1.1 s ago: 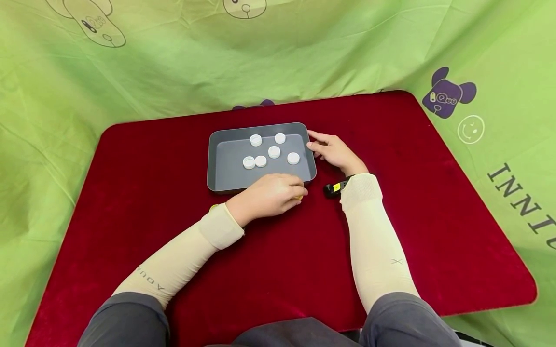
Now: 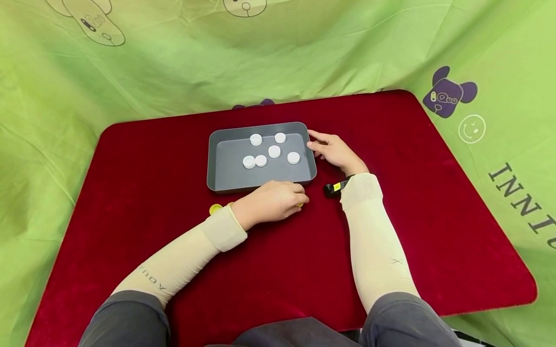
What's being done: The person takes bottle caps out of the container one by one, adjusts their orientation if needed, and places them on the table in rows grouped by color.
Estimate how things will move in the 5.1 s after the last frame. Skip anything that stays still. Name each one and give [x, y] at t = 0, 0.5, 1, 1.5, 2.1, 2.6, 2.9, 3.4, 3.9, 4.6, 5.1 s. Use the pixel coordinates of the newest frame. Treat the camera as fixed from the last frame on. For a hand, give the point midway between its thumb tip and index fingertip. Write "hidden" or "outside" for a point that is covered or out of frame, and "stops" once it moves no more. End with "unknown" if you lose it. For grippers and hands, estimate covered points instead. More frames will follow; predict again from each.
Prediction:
left hand: [309, 206] [308, 207] [306, 207] [307, 207] [307, 208] [303, 206] [296, 203] [274, 194] [249, 182] [228, 175] [213, 158]

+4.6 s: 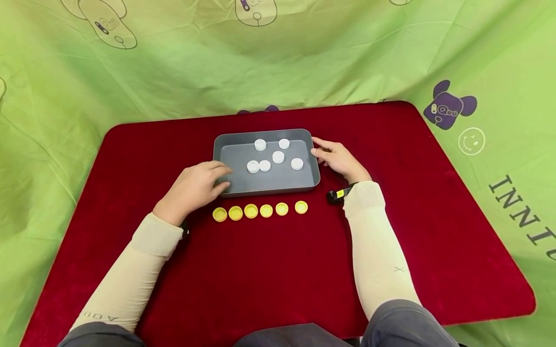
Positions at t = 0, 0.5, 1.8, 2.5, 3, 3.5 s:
left hand: [234, 179] [219, 161] [221, 150] stops

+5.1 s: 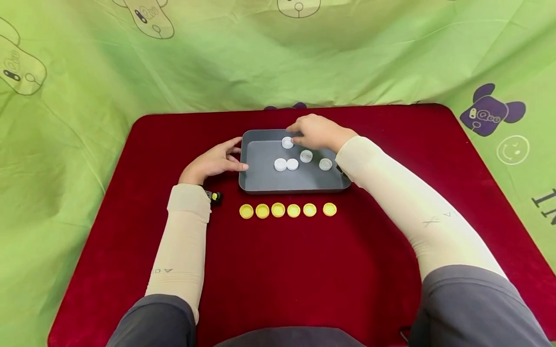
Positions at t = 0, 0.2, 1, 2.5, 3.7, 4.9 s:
white bottle cap: [288, 143] [288, 143] [287, 143] [291, 149] [289, 160] [277, 189]
right hand: [295, 135] [294, 136] [288, 141] [293, 150] [289, 162] [278, 190]

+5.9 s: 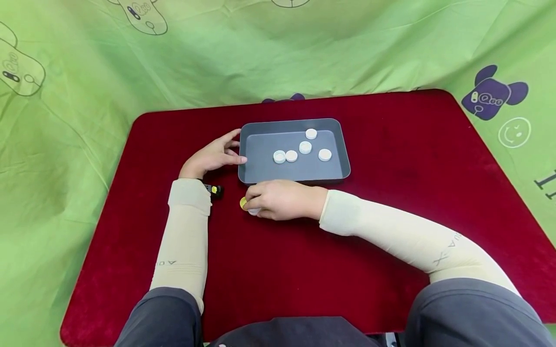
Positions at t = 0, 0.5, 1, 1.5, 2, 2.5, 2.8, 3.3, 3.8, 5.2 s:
white bottle cap: [254, 211] [249, 223] [248, 228] stops
right hand: [256, 213] [250, 223] [247, 229] [247, 231] [246, 231] [247, 232] [249, 230] [255, 225] [260, 214] [265, 175]

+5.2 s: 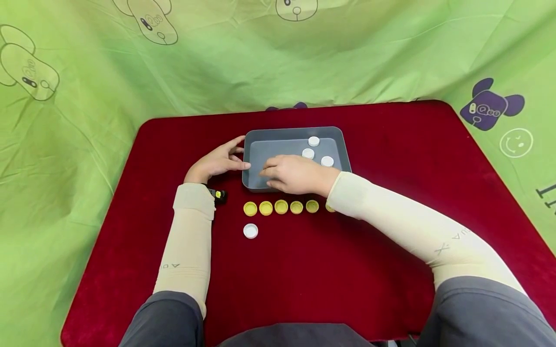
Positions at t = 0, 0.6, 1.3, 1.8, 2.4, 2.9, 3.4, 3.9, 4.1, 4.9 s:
white bottle cap: hidden hidden hidden [281, 168] [282, 171] [280, 176] [279, 179] [280, 182] stops
right hand: [269, 180] [276, 173] [279, 172] [283, 168] [284, 170] [282, 179] [280, 181] [282, 183] stops

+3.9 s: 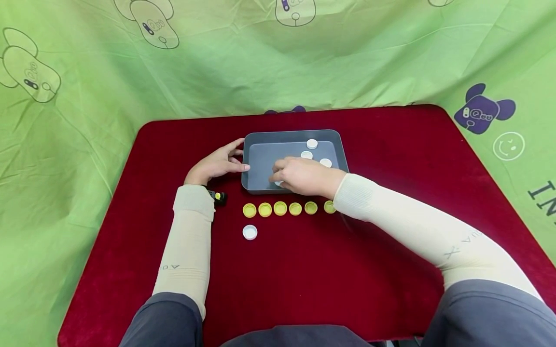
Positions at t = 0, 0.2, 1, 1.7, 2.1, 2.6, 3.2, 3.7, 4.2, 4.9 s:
white bottle cap: [279, 183] [279, 184] [281, 185] [280, 188] [278, 195] [276, 200] [275, 206] [274, 213] [272, 219] [269, 228]
right hand: [281, 184] [281, 185] [283, 186] [283, 190] [280, 196] [278, 202] [277, 207] [276, 214] [274, 220] [269, 229]

